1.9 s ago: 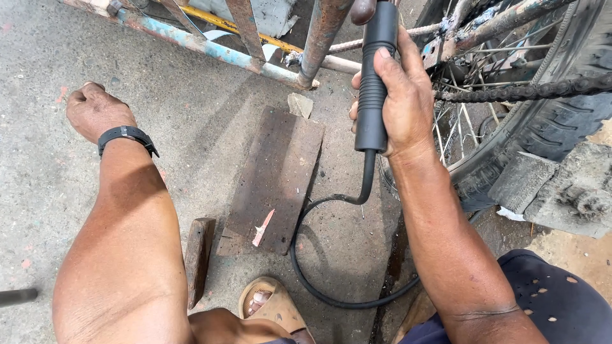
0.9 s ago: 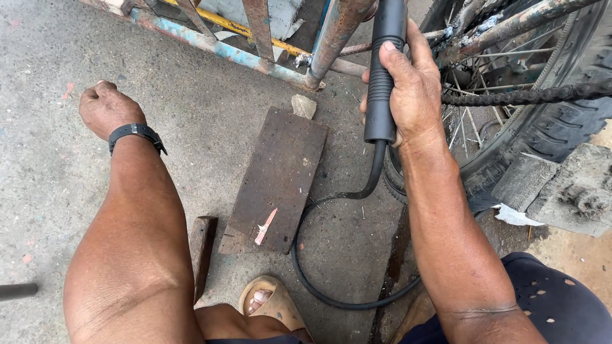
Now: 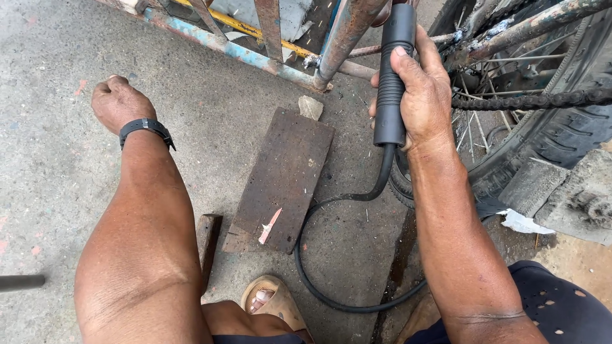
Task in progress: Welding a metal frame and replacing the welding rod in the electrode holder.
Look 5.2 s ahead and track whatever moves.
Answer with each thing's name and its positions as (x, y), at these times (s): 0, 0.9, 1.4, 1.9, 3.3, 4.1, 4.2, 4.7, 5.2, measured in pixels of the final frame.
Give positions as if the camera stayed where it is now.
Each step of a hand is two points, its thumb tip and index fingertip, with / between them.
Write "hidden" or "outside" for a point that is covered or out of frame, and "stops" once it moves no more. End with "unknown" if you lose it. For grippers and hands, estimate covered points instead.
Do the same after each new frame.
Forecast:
electrode holder with black handle and cable: (396, 57) (397, 64) (395, 60) (392, 64) (393, 144) (370, 197) (365, 203) stops
left hand: (115, 82)/(126, 89) (117, 84)/(131, 91) (117, 83)/(132, 89) (114, 78)/(128, 89) (402, 168)/(368, 144) (374, 199)/(368, 200) (369, 199)/(367, 204) (382, 189)/(375, 195) (381, 188)/(374, 193)
right hand: (397, 52)/(409, 23) (397, 59)/(405, 29) (396, 54)/(407, 25) (392, 57)/(414, 29) (390, 197)/(380, 170) (348, 234)/(339, 242) (344, 234)/(335, 244) (355, 229)/(345, 236) (350, 230)/(344, 240)

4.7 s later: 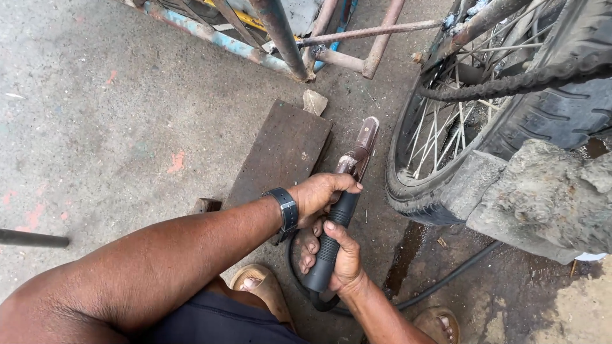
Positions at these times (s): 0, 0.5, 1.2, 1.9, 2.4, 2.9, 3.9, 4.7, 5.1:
electrode holder with black handle and cable: (346, 199) (346, 203) (356, 186) (367, 180) (371, 178) (370, 172) (368, 147) (352, 188) (347, 200)
left hand: (358, 188)/(353, 194) (359, 187)/(354, 192) (354, 173)/(356, 171) (110, 208)/(109, 208) (113, 221)/(89, 216) (104, 210)/(82, 213) outside (140, 99)/(152, 101) (156, 129)/(159, 121)
right hand: (327, 227)/(317, 233) (323, 228)/(317, 237) (335, 199)/(330, 210) (333, 197)/(344, 199) (340, 207)/(365, 190) (344, 189)/(367, 167) (370, 173)/(365, 152) (319, 236)/(344, 203) (491, 327)/(497, 298)

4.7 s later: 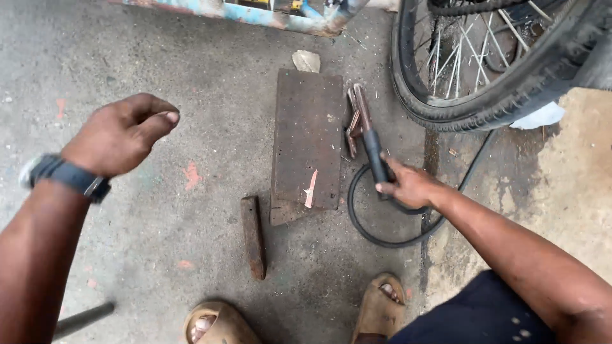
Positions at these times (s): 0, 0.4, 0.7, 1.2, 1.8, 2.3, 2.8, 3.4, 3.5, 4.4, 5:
electrode holder with black handle and cable: (369, 137) (367, 149) (367, 149) (367, 149) (367, 149) (367, 149) (367, 149) (367, 149) (367, 149) (388, 175) (313, 200)
long welding rod: hidden hidden hidden (474, 141) (464, 148) (466, 157) (437, 242) (365, 171) (358, 169) (282, 161) (314, 164)
left hand: (176, 118)/(178, 118) (182, 149)/(173, 141) (188, 134)/(181, 128) (250, 183)/(241, 173) (272, 189)/(271, 173) (375, 280)/(367, 253) (361, 212)/(369, 201) (336, 207)/(345, 198) (323, 202)/(334, 195) (281, 191)/(290, 199) (308, 194)/(317, 202)
right hand: (377, 187)/(381, 151) (525, 198)/(518, 176) (444, 235)/(443, 218) (470, 166)/(472, 153) (458, 172)/(460, 169) (461, 190)/(458, 193) (436, 296)/(439, 293) (381, 244)/(379, 226) (385, 189)/(396, 181) (395, 201)/(400, 182) (347, 202)/(321, 202)

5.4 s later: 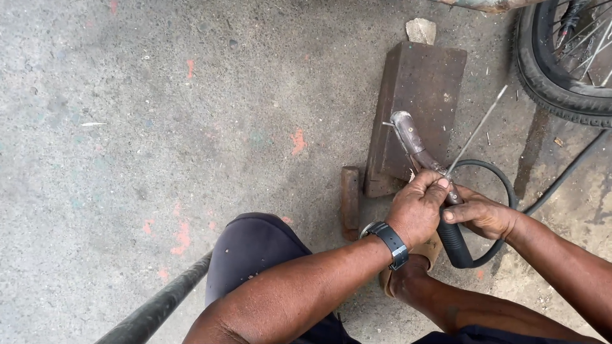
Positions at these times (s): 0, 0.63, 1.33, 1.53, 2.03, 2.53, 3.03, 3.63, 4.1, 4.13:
electrode holder with black handle and cable: (438, 182) (461, 161) (460, 136) (460, 156) (469, 161) (494, 154) (464, 130) (426, 180) (434, 179) (434, 179)
long welding rod: (461, 155) (469, 171) (490, 160) (395, 126) (415, 143) (370, 118) (366, 147) (288, 64) (281, 69) (280, 68)
short spent welding rod stub: (387, 123) (394, 120) (402, 115) stops
left hand: (444, 182)/(450, 192) (447, 193)/(449, 200) (464, 193)/(472, 185) (402, 137)/(407, 130) (392, 122)/(406, 115) (357, 109)/(374, 117) (433, 164)/(433, 169) (376, 82)/(378, 92) (370, 80)/(371, 84) (372, 81)/(373, 84)
right hand: (445, 215)/(421, 193) (456, 198)/(498, 148) (452, 172)/(481, 132) (455, 178)/(461, 151) (471, 179)/(462, 164) (488, 203)/(485, 157) (458, 197)/(453, 134) (456, 226)/(420, 185) (467, 201)/(426, 177) (467, 202)/(426, 177)

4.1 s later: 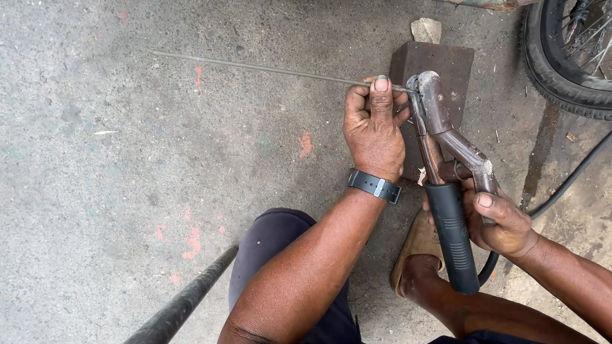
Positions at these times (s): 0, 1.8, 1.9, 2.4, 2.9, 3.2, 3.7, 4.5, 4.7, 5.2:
electrode holder with black handle and cable: (445, 180) (605, 298) (591, 280) (501, 132) (502, 106) (513, 95) (491, 73) (496, 73) (507, 83) (499, 75)
long welding rod: (289, 73) (526, 106) (543, 77) outside outside outside outside outside hidden hidden
left hand: (381, 83)/(381, 86) (479, 241)/(475, 215) (461, 198)/(439, 197) (251, 112)/(221, 108) (230, 121)/(201, 117) (231, 120)/(201, 118) (233, 117)/(204, 116) (231, 118)/(201, 118) (233, 122)/(202, 118) (232, 124)/(202, 120)
right hand: (480, 202)/(437, 178) outside (595, 322)/(598, 269) (498, 182)/(526, 145) (486, 145)/(502, 122) (494, 141)/(496, 119) (467, 109)/(467, 95) (476, 111)/(484, 106) (495, 118)/(506, 106) (486, 110)/(504, 96)

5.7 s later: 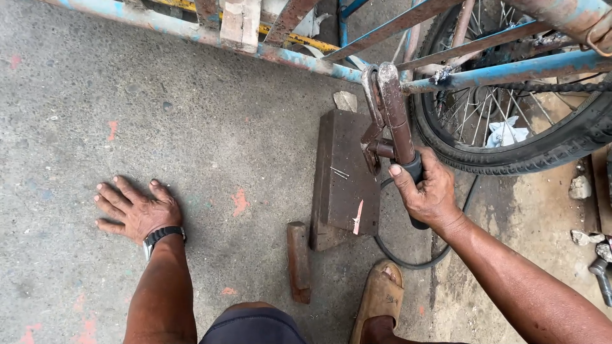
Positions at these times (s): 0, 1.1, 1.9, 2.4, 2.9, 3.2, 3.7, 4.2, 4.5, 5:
electrode holder with black handle and cable: (400, 143) (410, 129) (411, 119) (412, 134) (407, 127) (407, 121) (406, 125) (403, 130) (405, 126) (390, 134)
long welding rod: hidden hidden hidden (426, 36) hidden hidden hidden hidden hidden (386, 49)
right hand: (395, 170)/(406, 154) (402, 154)/(401, 143) (404, 140)/(399, 129) (405, 161)/(397, 142) (398, 151)/(398, 143) (398, 145)/(396, 134) (396, 150)/(398, 143) (395, 155)/(398, 148) (396, 152)/(398, 146) (386, 154)/(400, 143)

